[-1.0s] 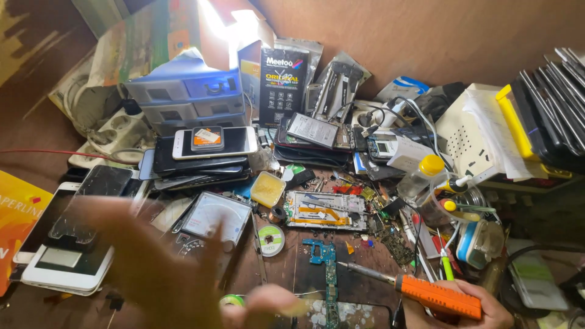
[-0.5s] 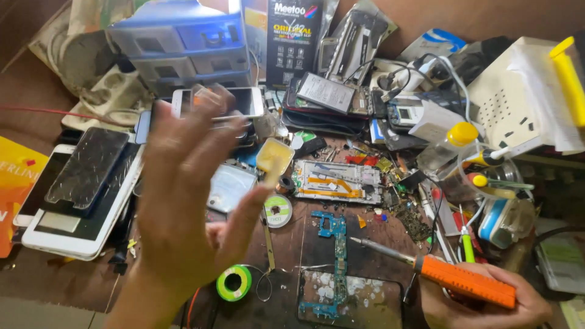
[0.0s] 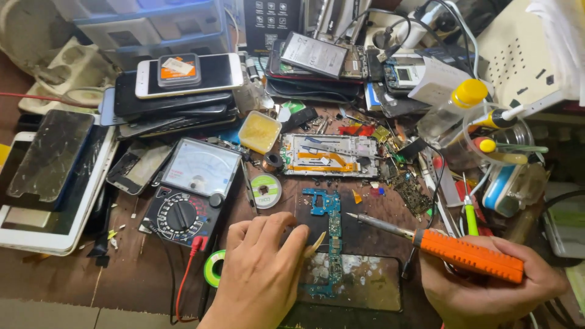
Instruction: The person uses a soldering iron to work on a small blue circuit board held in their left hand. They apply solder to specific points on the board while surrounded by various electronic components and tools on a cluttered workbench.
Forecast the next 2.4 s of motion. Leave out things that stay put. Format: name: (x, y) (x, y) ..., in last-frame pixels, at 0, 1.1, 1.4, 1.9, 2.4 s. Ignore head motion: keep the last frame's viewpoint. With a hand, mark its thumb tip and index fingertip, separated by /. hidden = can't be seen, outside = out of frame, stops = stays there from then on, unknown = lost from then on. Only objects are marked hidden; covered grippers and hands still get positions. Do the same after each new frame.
orange-handled soldering iron: (442, 246) (422, 242) (421, 243) (417, 243) (415, 243)
left hand: (307, 243)/(302, 236) (313, 229)/(311, 231) (317, 231)/(313, 233) stops
right hand: (443, 219)/(501, 252) (417, 228)/(483, 235) (411, 233)/(478, 234) (407, 236)/(475, 235) (403, 236)/(468, 231)

